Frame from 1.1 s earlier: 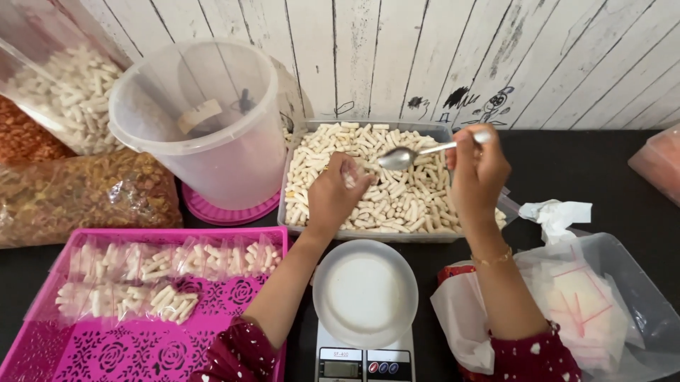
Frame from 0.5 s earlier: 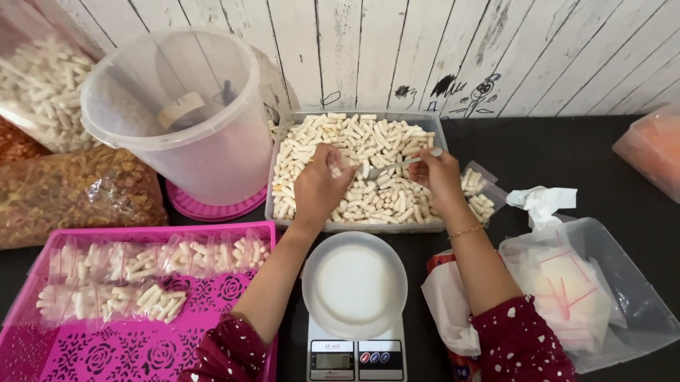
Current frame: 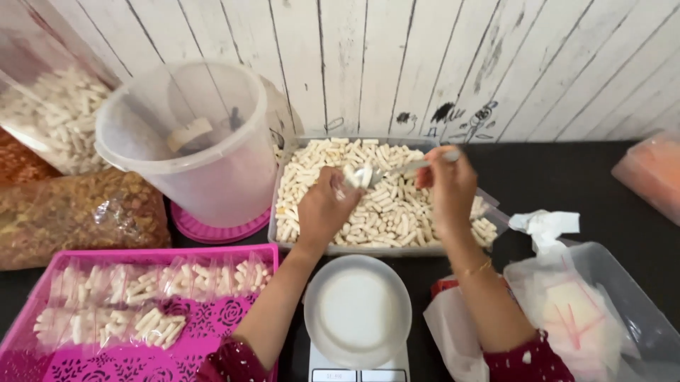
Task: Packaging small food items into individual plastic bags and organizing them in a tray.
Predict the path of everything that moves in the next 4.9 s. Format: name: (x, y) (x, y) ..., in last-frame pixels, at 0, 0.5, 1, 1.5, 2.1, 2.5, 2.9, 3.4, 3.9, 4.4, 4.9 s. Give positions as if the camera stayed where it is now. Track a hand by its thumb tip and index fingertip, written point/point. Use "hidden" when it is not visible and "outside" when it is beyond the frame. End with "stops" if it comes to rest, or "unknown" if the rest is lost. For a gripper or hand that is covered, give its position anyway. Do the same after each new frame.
metal spoon: (402, 169) (382, 185) (384, 193) (432, 165) (403, 201) (396, 214) (386, 236) stops
small clear zip bag of white snack sticks: (343, 189) (340, 197) (349, 205) (354, 215) (365, 219) (362, 262) (355, 292) (356, 293) (356, 293) (355, 258) (352, 197)
left hand: (364, 195)/(341, 183) (370, 196)/(343, 183) (383, 207)/(360, 189) (359, 192)/(376, 174) (370, 204)/(369, 185) (357, 219)/(356, 207) (320, 259)/(320, 248) (320, 270)/(315, 255) (324, 270)/(319, 255) (375, 281)/(354, 234) (360, 208)/(340, 187)
right hand: (431, 154)/(426, 160) (416, 171)/(410, 174) (409, 178)/(404, 185) (469, 147)/(462, 154) (420, 199)/(422, 199) (371, 228)/(371, 218) (377, 266)/(372, 258) (400, 226)/(395, 229) (381, 242)/(379, 234) (374, 242)/(373, 238) (383, 193)/(380, 195)

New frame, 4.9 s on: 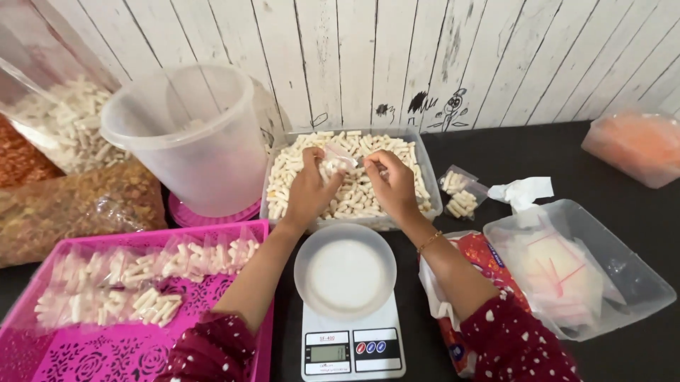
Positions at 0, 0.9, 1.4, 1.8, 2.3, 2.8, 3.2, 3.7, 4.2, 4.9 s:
small clear zip bag of white snack sticks: (336, 164) (341, 176) (343, 175) (346, 213) (347, 237) (348, 237) (337, 232) (326, 252) (139, 293) (168, 289)
left hand: (345, 175)/(325, 159) (347, 185)/(339, 170) (345, 177)/(343, 170) (311, 148)/(322, 150) (305, 208)/(308, 204) (305, 215)/(302, 208) (323, 232)/(323, 209) (325, 232)/(324, 225) (128, 285)/(133, 297) (190, 283)/(125, 270)
right hand: (365, 160)/(363, 163) (355, 180)/(354, 169) (356, 174)/(357, 159) (356, 191)/(355, 189) (365, 212)/(368, 204) (372, 214)/(374, 205) (348, 222)/(348, 219) (336, 227)/(334, 219) (421, 252)/(412, 228) (433, 293)/(425, 279)

